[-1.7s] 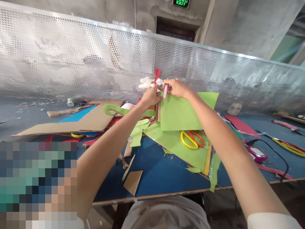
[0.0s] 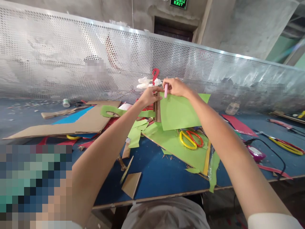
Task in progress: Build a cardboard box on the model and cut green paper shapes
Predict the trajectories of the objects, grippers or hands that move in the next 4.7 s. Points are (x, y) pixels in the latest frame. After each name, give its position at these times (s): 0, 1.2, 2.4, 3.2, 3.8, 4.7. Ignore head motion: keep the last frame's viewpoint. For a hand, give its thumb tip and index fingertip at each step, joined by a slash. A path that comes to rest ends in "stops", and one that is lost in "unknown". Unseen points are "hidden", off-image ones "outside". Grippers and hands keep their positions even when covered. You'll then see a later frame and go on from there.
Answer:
light green paper sheet: (183, 111) (177, 112) (178, 108) stops
pink pen: (166, 90) (176, 96) (170, 125) stops
right hand: (167, 92)/(164, 90) (166, 102)/(164, 104) (164, 125)/(156, 120) (168, 129)/(162, 124) (164, 124)/(159, 121) (163, 124)/(161, 124)

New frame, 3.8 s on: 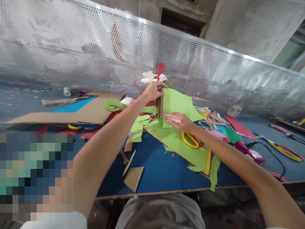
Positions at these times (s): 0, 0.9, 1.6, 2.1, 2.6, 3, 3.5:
light green paper sheet: (180, 107) (180, 106) (180, 107) (180, 107) (180, 106) (179, 107) (174, 113)
pink pen: (174, 120) (173, 120) (173, 120) (174, 119) (175, 119) (180, 116) (181, 91)
right hand: (167, 121)/(162, 118) (167, 121)/(164, 120) (168, 121)/(165, 120) (169, 121)/(166, 120) (170, 121)/(167, 120) (175, 115)/(171, 113) (174, 96)/(176, 91)

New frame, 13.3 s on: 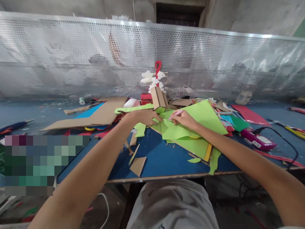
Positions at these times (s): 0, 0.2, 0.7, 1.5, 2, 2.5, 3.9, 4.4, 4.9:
pink pen: (175, 116) (176, 116) (176, 117) (175, 118) (175, 118) (176, 117) (172, 121) stops
right hand: (170, 117)/(171, 119) (170, 117)/(171, 119) (171, 118)/(172, 121) (172, 118)/(172, 122) (171, 119)/(172, 123) (172, 120)/(172, 123) (167, 123)/(169, 125) (167, 126)/(168, 128) (167, 126)/(167, 127)

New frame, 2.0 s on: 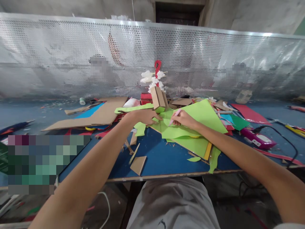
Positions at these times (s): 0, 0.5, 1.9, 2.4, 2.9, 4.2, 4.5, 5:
pink pen: (175, 118) (175, 117) (172, 120) (171, 122) (170, 122) (174, 120) (172, 120) (170, 122)
right hand: (171, 119)/(172, 122) (171, 120)/(172, 123) (167, 122)/(169, 124) (167, 125)/(168, 127) (167, 125)/(167, 127) (169, 122)/(173, 124) (167, 124)/(170, 125) (166, 126)/(165, 128)

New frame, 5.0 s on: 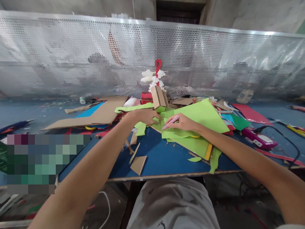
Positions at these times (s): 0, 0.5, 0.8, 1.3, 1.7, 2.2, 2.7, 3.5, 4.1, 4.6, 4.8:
light green paper sheet: (192, 120) (192, 120) (193, 121) (194, 124) (195, 124) (192, 125) (188, 110) (167, 85) (175, 96) (183, 76) (179, 76)
pink pen: (171, 122) (177, 115) (179, 116) (177, 117) (178, 116) (183, 102) (197, 90) (181, 111) (172, 118) stops
left hand: (155, 124)/(164, 120) (155, 121)/(162, 119) (160, 117)/(163, 114) (162, 122)/(166, 114) (163, 123)/(163, 117) (167, 120)/(168, 117) (167, 114)/(164, 114) (153, 95)/(152, 93) (164, 103)/(162, 100) (167, 98)/(166, 108) (172, 109)/(170, 116)
right hand: (166, 125)/(166, 128) (170, 116)/(172, 118) (177, 117)/(173, 115) (171, 122)/(172, 115) (172, 121)/(172, 113) (179, 109)/(175, 103) (189, 96)/(187, 89) (177, 111)/(176, 114) (183, 98)/(180, 101) (188, 95)/(191, 90) (189, 94)/(190, 89)

